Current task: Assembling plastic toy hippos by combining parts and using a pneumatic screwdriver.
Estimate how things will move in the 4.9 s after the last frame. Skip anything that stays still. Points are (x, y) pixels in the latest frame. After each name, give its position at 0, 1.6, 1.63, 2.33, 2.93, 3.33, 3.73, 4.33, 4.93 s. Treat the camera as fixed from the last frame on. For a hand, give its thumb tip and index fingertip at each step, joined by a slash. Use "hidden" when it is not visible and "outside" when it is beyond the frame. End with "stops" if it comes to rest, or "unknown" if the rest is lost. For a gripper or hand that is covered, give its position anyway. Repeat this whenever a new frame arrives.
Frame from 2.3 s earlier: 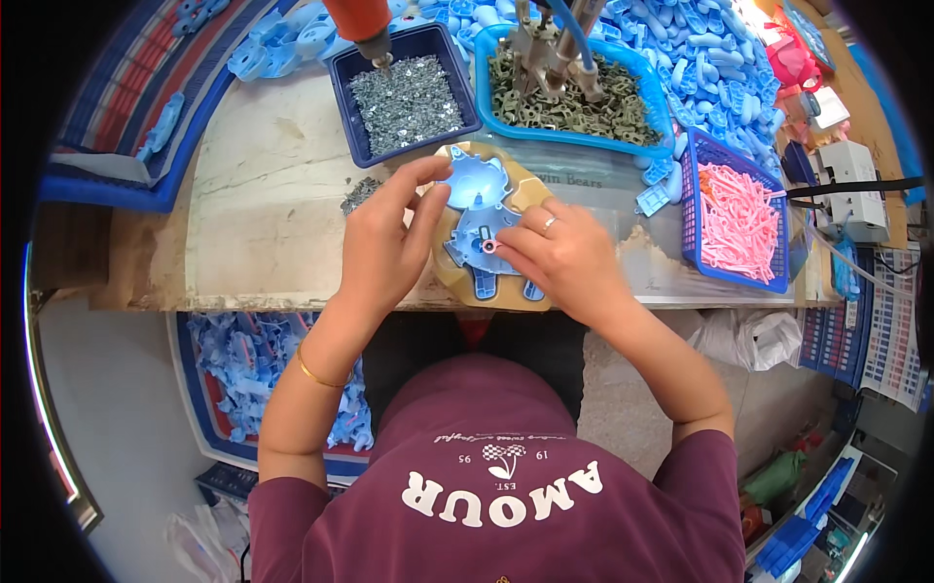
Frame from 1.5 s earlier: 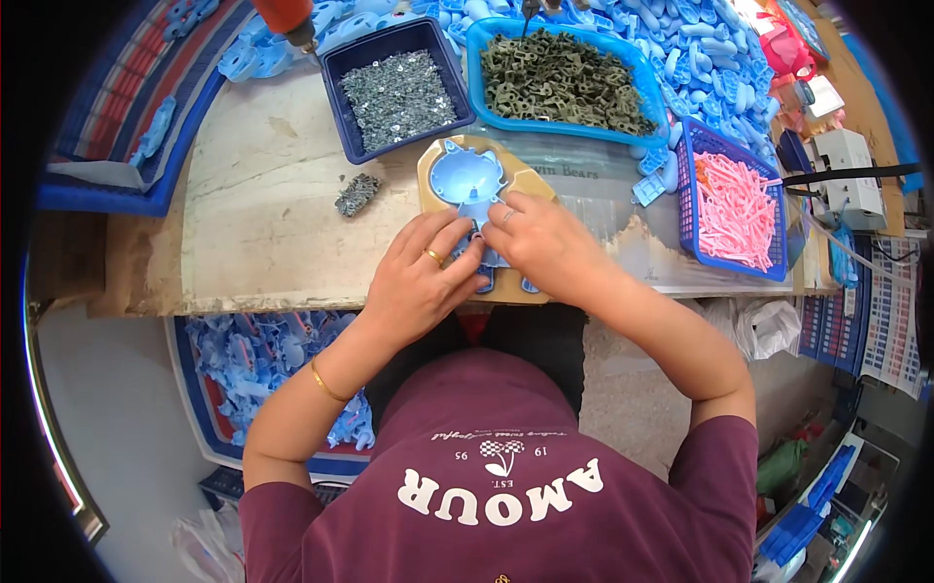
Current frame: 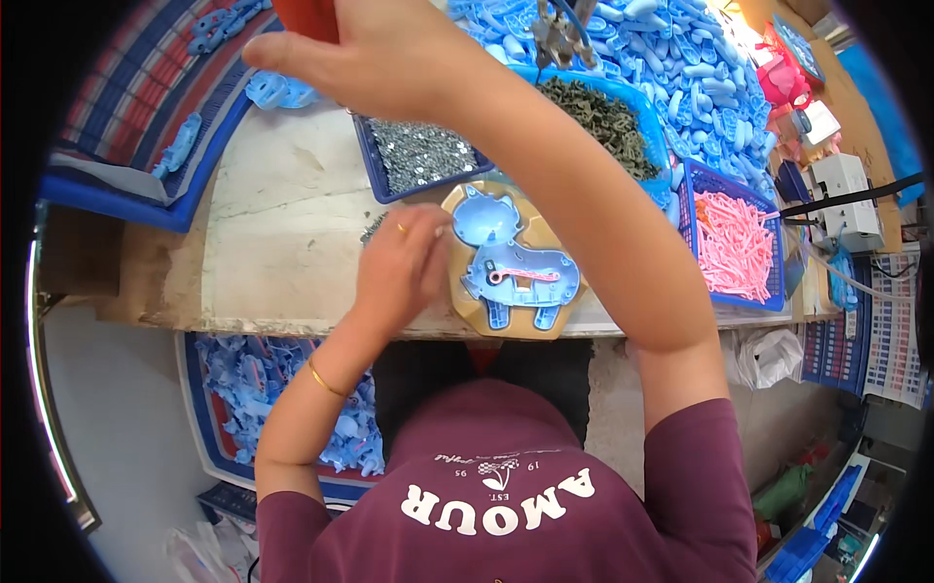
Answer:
orange electric screwdriver: (306, 15) (587, 75) (588, 76) (636, 119) (641, 172) (640, 181) (608, 125) (310, 8) (310, 8)
black pneumatic screwdriver with blue hose: (562, 29) (562, 29) (562, 29) (562, 29) (562, 29) (562, 29) (573, 29) (583, 29) (634, 141)
left hand: (452, 244)/(451, 224) (528, 244)/(511, 231) (527, 245)/(511, 232) (541, 288)/(535, 257) (538, 303)/(537, 275) (538, 302)/(537, 275) (532, 301)/(535, 274) (484, 312)/(494, 290) (499, 316)/(504, 292)
right hand: outside (485, 127)/(479, 103) (485, 131)/(479, 104) (542, 191)/(525, 144) (576, 209)/(569, 176) (563, 216)/(570, 191) (531, 209)/(536, 143) unknown

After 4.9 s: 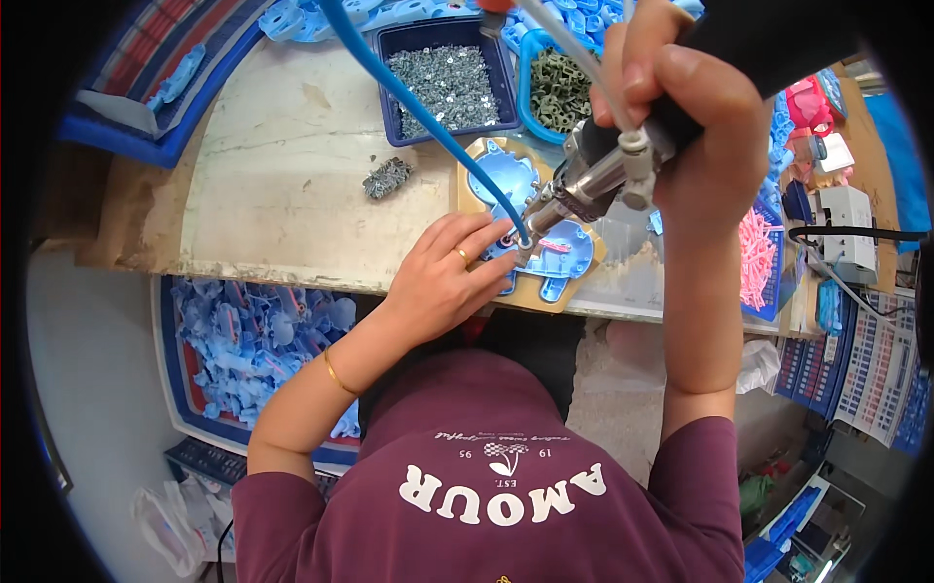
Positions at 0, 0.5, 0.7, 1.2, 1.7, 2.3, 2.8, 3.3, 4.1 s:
black pneumatic screwdriver with blue hose: (664, 124) (747, 73) (699, 35) outside stops
blue hippo body shell: (525, 222) (525, 222) (505, 236) hidden hidden hidden hidden hidden hidden
pink plastic lever: (552, 246) (552, 246) (526, 255) hidden hidden hidden hidden hidden hidden
blue hippo leg piece: hidden hidden hidden hidden (607, 212) (545, 259) (555, 285) stops
blue hippo leg piece: hidden hidden hidden hidden hidden hidden (511, 246) (504, 264) (502, 287)
blue hippo body shell: hidden hidden hidden hidden hidden hidden hidden outside (434, 139)
left hand: (499, 282)/(509, 257) (503, 273)/(510, 256) (458, 293)/(461, 276) (235, 329)/(217, 278) (561, 256)/(593, 212) (537, 307)/(550, 267) (453, 291)/(463, 274) (365, 22)/outside (446, 268)/(449, 260)

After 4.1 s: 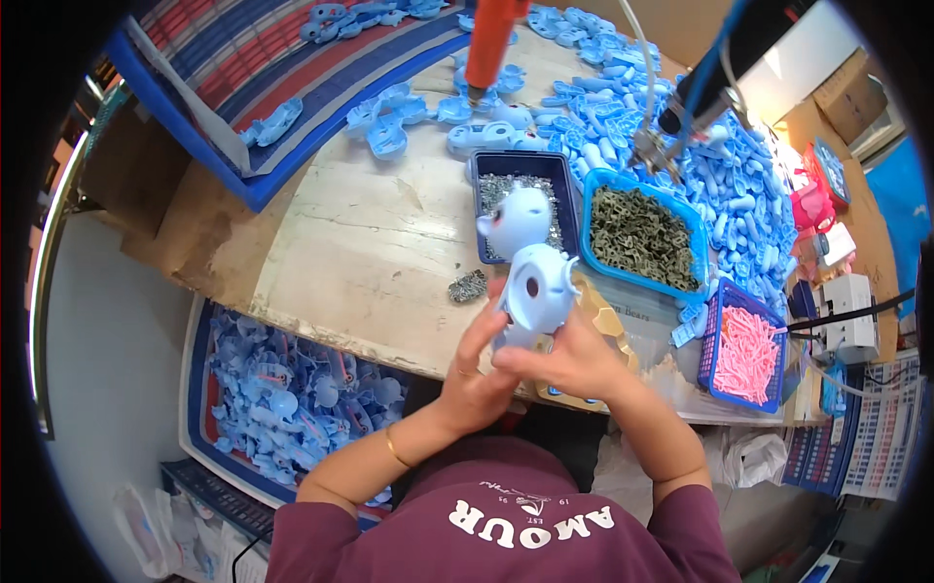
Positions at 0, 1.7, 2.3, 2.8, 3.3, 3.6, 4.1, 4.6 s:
blue hippo body shell: (528, 262) (582, 331) stops
small dark olive link piece: hidden hidden (674, 270) (636, 306) (585, 350) (574, 340) (576, 350) (575, 361)
pink plastic lever: hidden hidden hidden hidden hidden (732, 310) (593, 355) (585, 367)
left hand: (512, 363)/(524, 357) (579, 375)/(600, 334) (584, 371)/(606, 331) (601, 374)/(616, 357) (586, 347)/(587, 342) (574, 330)/(572, 334) (584, 335)/(579, 343) (586, 347)/(575, 356)
right hand: (505, 356)/(517, 278) (648, 239)/(651, 228) (676, 259)/(669, 260) (714, 322)/(712, 317) (740, 311)/(742, 307) (751, 296)/(745, 290) (607, 365)/(605, 355) (595, 374)/(597, 362)

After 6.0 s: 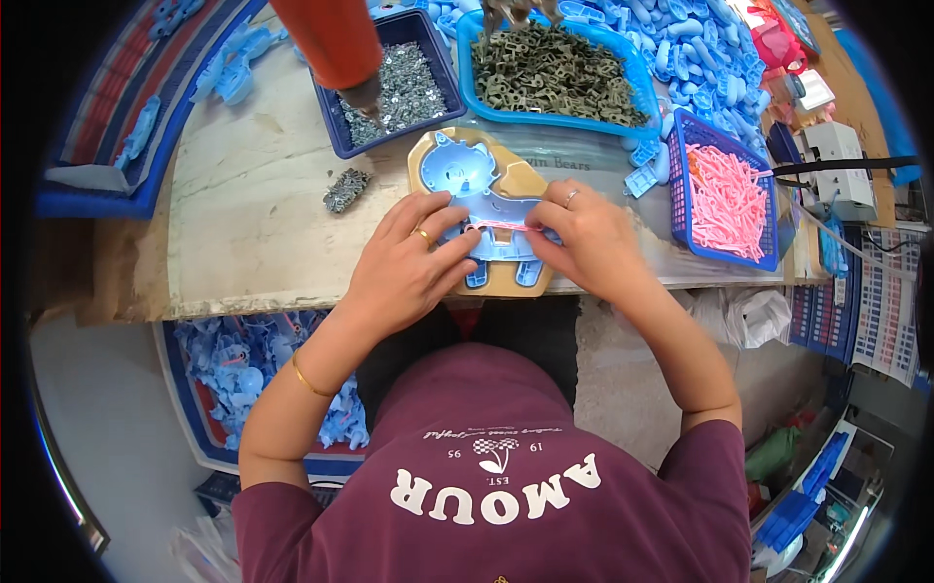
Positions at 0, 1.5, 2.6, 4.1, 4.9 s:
orange electric screwdriver: (333, 41) outside (592, 78) (250, 40) (250, 40)
black pneumatic screwdriver with blue hose: (518, 12) (518, 12) (518, 12) (518, 12) (622, 70)
left hand: (462, 266)/(473, 237) (399, 128)/(394, 116) (515, 261)/(498, 231) (458, 266)/(466, 245) (472, 274)/(482, 252)
right hand: (536, 235)/(539, 225) outside (484, 178)/(461, 112) unknown

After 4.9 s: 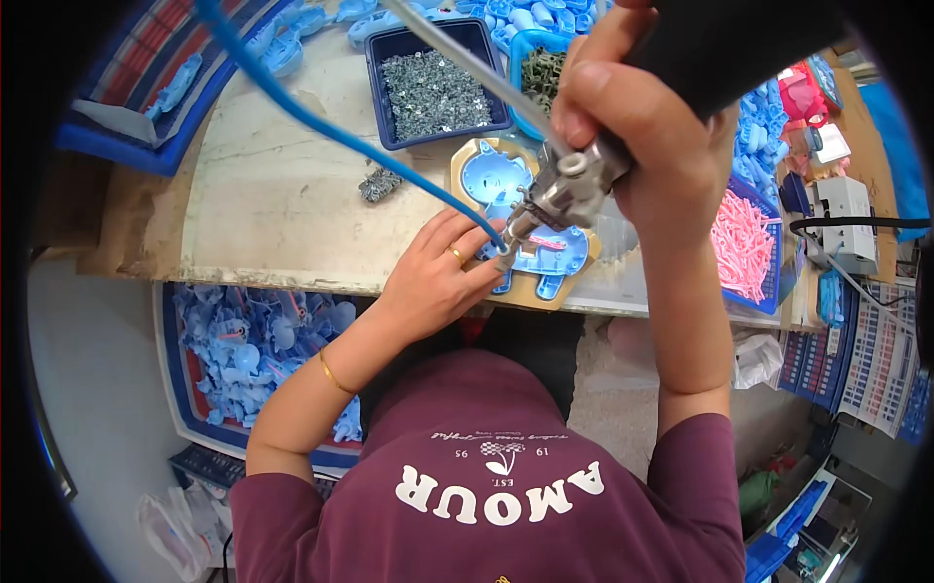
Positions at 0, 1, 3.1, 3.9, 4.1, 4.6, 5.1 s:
black pneumatic screwdriver with blue hose: (657, 109) outside stops
blue hippo leg piece: hidden hidden (575, 226) (497, 265) (497, 268) stops
blue hippo body shell: hidden hidden (292, 34) (267, 79) (288, 144) (361, 155) (505, 219)
blue hippo body shell: hidden hidden hidden (285, 56) (261, 150) (230, 151) (230, 151)
left hand: (490, 281)/(503, 260) (228, 366)/(213, 328) (464, 274)/(483, 258) (297, 117)/(291, 101) (305, 160)/(290, 153) (417, 227)/(404, 201) (490, 280)/(487, 206)
right hand: (623, 140)/(680, 3) (663, 181)/(680, 173) (607, 211)/(600, 196) (501, 266)/(495, 255) (479, 246)/(471, 233) (483, 217)/(473, 197) (554, 227)/(551, 213)

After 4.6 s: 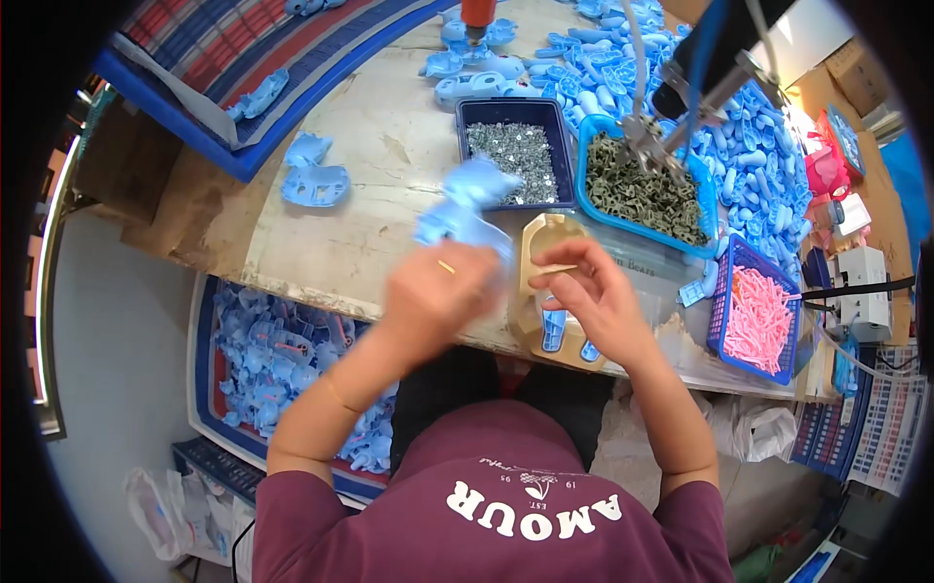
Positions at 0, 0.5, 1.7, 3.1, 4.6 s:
blue hippo body shell: (467, 216) (568, 287) (577, 281) stops
small dark olive link piece: hidden hidden (666, 193) (603, 291) (578, 309)
pink plastic lever: hidden hidden hidden (727, 294) (587, 316)
left hand: (490, 283)/(485, 259) (544, 338)/(553, 273) (575, 335)/(589, 286) (594, 292)/(595, 284) (583, 295)/(580, 303)
right hand: (550, 282)/(542, 263) (603, 297)/(603, 285) (663, 197)/(665, 188) (721, 298)/(726, 303) (596, 323)/(594, 309)

